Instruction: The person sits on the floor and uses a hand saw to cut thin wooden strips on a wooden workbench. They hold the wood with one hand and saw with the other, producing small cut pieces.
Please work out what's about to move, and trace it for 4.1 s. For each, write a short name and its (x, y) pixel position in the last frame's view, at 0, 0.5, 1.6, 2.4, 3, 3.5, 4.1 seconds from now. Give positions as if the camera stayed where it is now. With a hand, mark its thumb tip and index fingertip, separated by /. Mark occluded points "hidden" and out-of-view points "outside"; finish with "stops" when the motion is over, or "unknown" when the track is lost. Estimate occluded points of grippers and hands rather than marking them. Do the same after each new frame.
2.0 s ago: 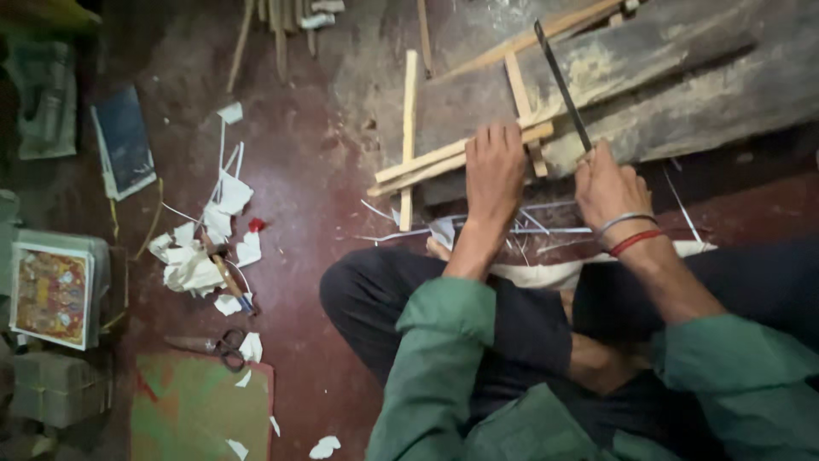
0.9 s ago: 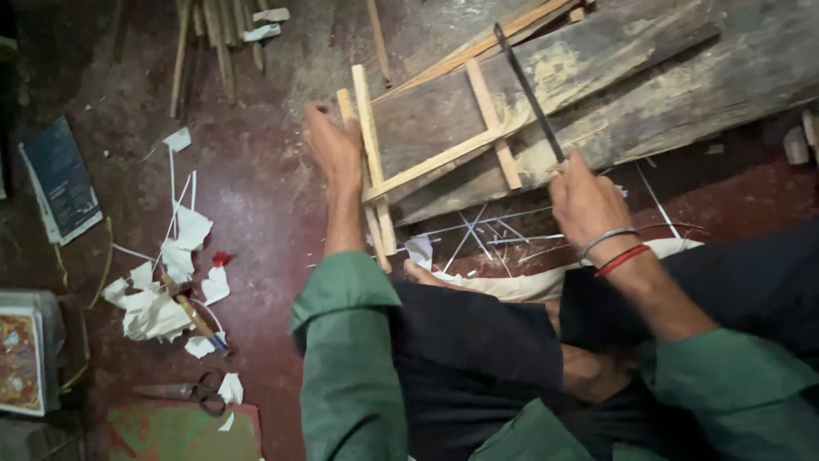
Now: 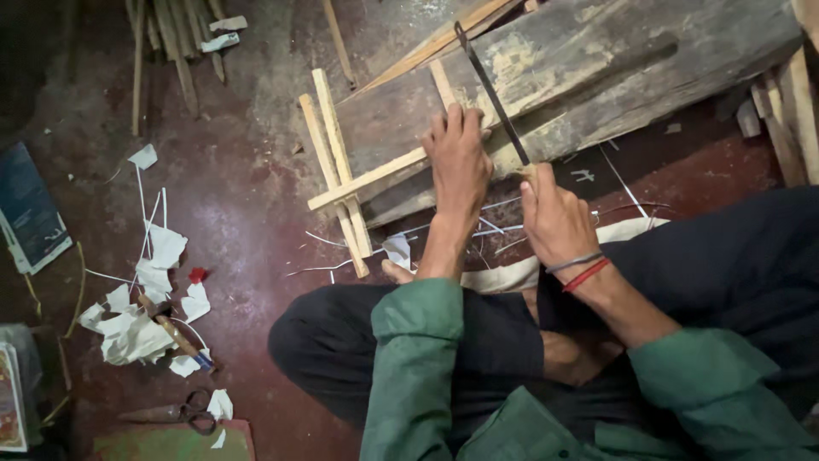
hand saw with wooden handle: (504, 118) (508, 123) (512, 126) (506, 132) (515, 135) stops
long wooden strip: (489, 123) (489, 124) (494, 131) stops
short wooden strip: (450, 105) (452, 103) (455, 110) (463, 130) stops
left hand: (474, 142)/(479, 118) (489, 137)/(479, 119) (486, 132)/(478, 117) (439, 122)/(433, 129) (450, 127)/(420, 76) (458, 121)/(423, 73) (449, 114)/(423, 82)
right hand: (525, 184)/(533, 172) (525, 188)/(536, 179) (529, 192)/(540, 178) (521, 197)/(536, 190) (527, 201)/(539, 193) (525, 191)/(535, 182) (529, 196)/(543, 187)

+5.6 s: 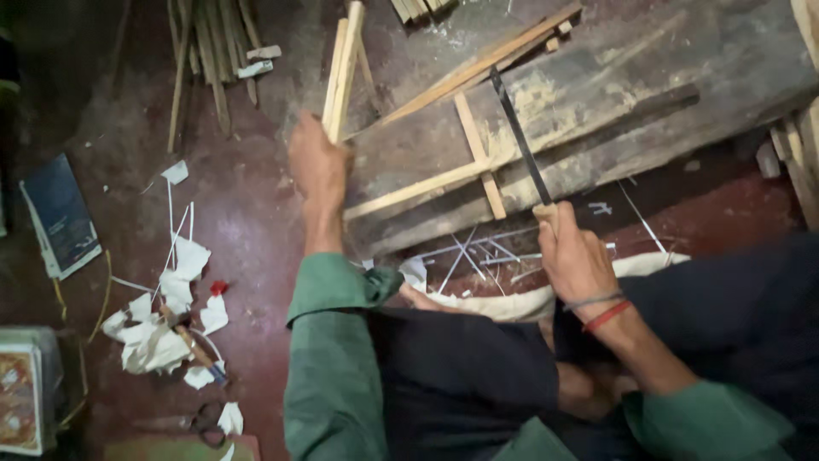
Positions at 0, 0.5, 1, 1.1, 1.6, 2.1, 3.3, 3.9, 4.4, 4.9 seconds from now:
hand saw with wooden handle: (529, 159) (532, 167) (551, 167) (550, 176) (534, 185) (526, 174) (525, 184) (525, 178) (524, 176) (546, 165)
long wooden strip: (509, 156) (509, 156) (511, 166) (512, 176) (505, 186) (492, 177) (500, 183) (506, 171) (499, 172) (507, 173)
short wooden strip: (480, 156) (480, 156) (480, 156) (480, 156) (479, 185) (470, 175) (469, 168) (469, 167) (465, 169) (462, 168)
pale cut wooden strip: (344, 83) (395, 11) outside outside outside outside outside hidden hidden hidden
tan cut wooden strip: (330, 96) (378, 31) (288, 79) stops
left hand: (335, 145)/(319, 122) (462, 93)/(427, 62) (488, 144)/(480, 150) (488, 154)/(474, 137) (484, 159)/(474, 151) (501, 157)/(471, 150) (501, 181)/(487, 165) (458, 151)/(454, 172) (458, 152)/(457, 173) (480, 137)/(471, 150)
right hand: (544, 224)/(554, 218) (546, 226)/(553, 217) (560, 231)/(574, 219) (558, 234)/(566, 222) (543, 250)/(551, 234) (538, 238)/(551, 228) (538, 238)/(551, 235) (533, 239)/(547, 239) (530, 239)/(545, 238) (554, 226)/(571, 228)

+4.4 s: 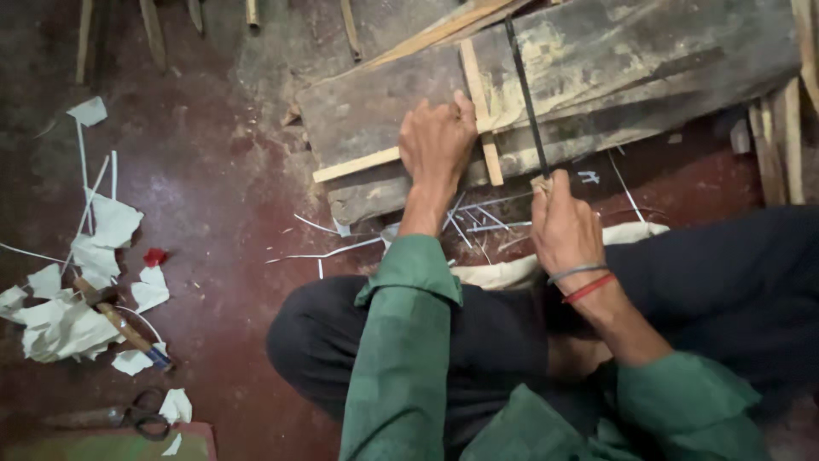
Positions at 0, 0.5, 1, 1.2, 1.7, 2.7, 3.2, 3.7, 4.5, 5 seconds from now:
hand saw with wooden handle: (534, 125) (561, 114) (566, 108) (554, 114) (541, 124) (536, 114) (526, 85) (528, 95) (535, 120) (527, 82)
long wooden strip: (505, 120) (514, 122) (534, 104) (525, 109) (518, 120) (512, 122) (512, 121) (522, 131) (515, 120) (514, 109)
short wooden strip: (481, 113) (480, 110) (489, 91) (477, 98) hidden hidden hidden (465, 105) (462, 118) (459, 106)
left hand: (463, 95)/(455, 121) (490, 78)/(475, 94) (509, 135)/(489, 93) (488, 140)/(474, 99) (486, 70)/(455, 37) (487, 81)/(461, 38) (490, 82)/(460, 41) (507, 112)/(499, 86) (506, 131)/(501, 119) (506, 132)/(502, 118)
right hand: (535, 193)/(549, 192) (564, 179)/(579, 182) (571, 171)/(584, 173) (566, 176)/(579, 177) (554, 186)/(565, 189) (543, 171)/(555, 172) (536, 144)/(550, 144) (536, 147)/(548, 143) (539, 176)/(549, 176) (537, 157)/(548, 161)

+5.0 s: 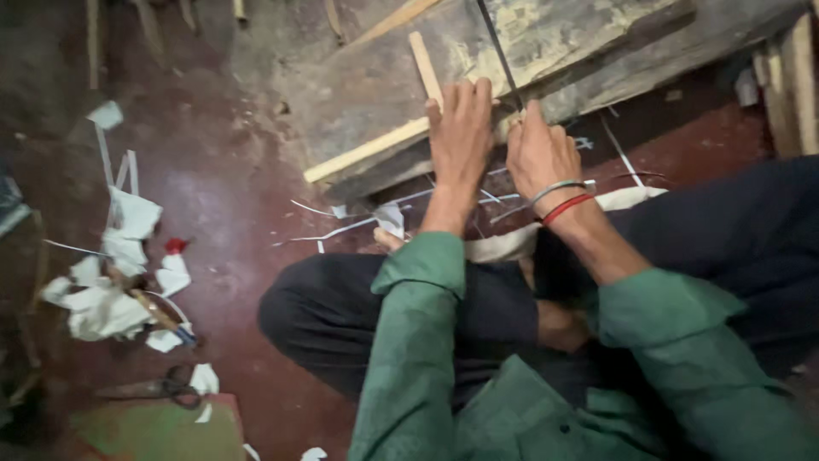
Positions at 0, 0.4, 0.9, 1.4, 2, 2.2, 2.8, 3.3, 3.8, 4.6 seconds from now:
hand saw with wooden handle: (503, 64) (508, 57) (518, 96) (513, 92) (522, 96) (516, 74) (518, 75) (531, 125) (516, 59) (541, 129)
long wooden strip: (496, 92) (498, 87) (501, 96) (499, 105) (508, 109) (504, 101) (508, 104) (508, 104) (503, 84) (516, 110)
short wooden strip: (434, 95) (435, 85) (439, 100) (438, 105) (447, 103) (441, 95) (444, 98) (446, 98) (437, 73) (454, 106)
left hand: (490, 116)/(484, 102) (484, 112)/(486, 92) (477, 109)/(479, 86) (491, 113)/(489, 95) (491, 125)/(497, 97) (498, 129)/(501, 106) (500, 131)/(502, 105) (491, 113)/(495, 90) (497, 127)/(499, 96) (496, 122)/(502, 90)
right hand: (518, 140)/(531, 143) (516, 123)/(528, 120) (527, 158)/(538, 161) (519, 131)/(531, 125) (532, 147)/(542, 144) (527, 143)/(539, 143) (531, 150)/(540, 151) (529, 163)/(540, 161) (525, 134)/(534, 125) (533, 163)/(543, 154)

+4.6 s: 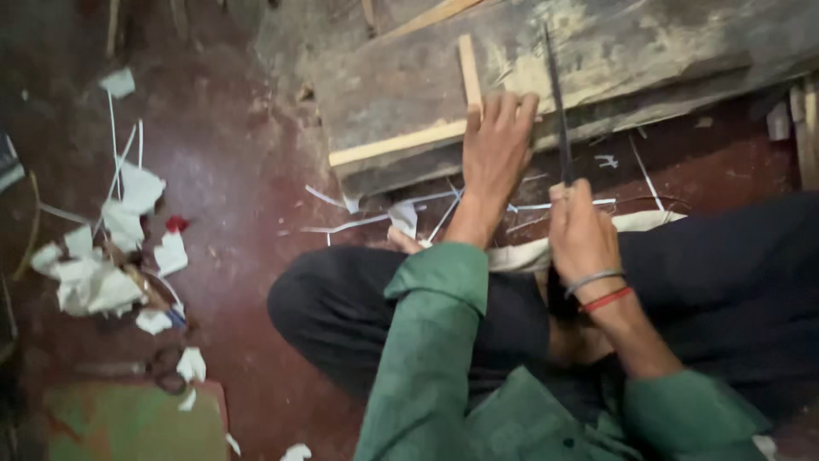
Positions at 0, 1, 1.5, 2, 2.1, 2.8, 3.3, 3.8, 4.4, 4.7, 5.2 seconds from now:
hand saw with wooden handle: (563, 128) (552, 112) (551, 103) (548, 85) (552, 108) (539, 53) (539, 88) (536, 78) (542, 89) (543, 87) (530, 67)
long wooden strip: (537, 106) (529, 100) (528, 95) (526, 97) (529, 102) (521, 89) (519, 95) (518, 92) (522, 95) (524, 100) (515, 97)
short wooden strip: (473, 97) (463, 92) (465, 90) (461, 82) (466, 93) (458, 76) (456, 87) (452, 84) (459, 89) (461, 87) (451, 79)
left hand: (515, 117)/(525, 84) (512, 111)/(518, 84) (507, 118)/(514, 93) (506, 120)/(517, 92) (503, 115)/(514, 91) (501, 124)/(513, 93) (493, 104)/(509, 69) (503, 102)/(508, 78) (507, 114)/(513, 78) (511, 113)/(512, 85) (502, 133)/(514, 97)
right hand: (553, 162)/(563, 153) (554, 167)/(565, 171) (574, 181)/(578, 181) (567, 155)/(568, 157) (567, 159)/(568, 163) (561, 136)/(561, 134) (557, 140)/(554, 143) (561, 129)/(560, 128) (560, 131)/(562, 126) (562, 137)/(563, 136) (556, 144)/(554, 144)

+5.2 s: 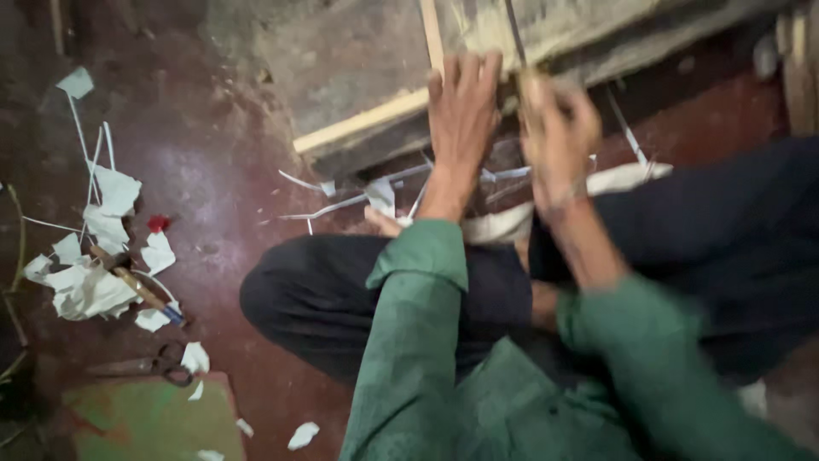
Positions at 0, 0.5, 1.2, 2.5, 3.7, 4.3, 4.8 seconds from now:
hand saw with wooden handle: (516, 36) (518, 42) (536, 98) (530, 79) (521, 27) (513, 33) (536, 75)
long wooden strip: (503, 69) (505, 71) (516, 92) (512, 73) (505, 50) (499, 59) (516, 71)
short wooden strip: (435, 54) (438, 57) (453, 83) (445, 66) (438, 40) (433, 49) (449, 61)
left hand: (492, 108)/(502, 69) (495, 117)/(506, 78) (491, 100)/(501, 60) (483, 78)/(496, 38) (494, 99)/(498, 59) (494, 99)/(497, 57) (495, 75)/(502, 36)
right hand: (546, 117)/(545, 117) (547, 110)/(548, 109) (558, 143)/(557, 138) (549, 133)/(556, 132) (545, 98)/(544, 99) (540, 98)/(540, 100) (553, 127)/(558, 128)

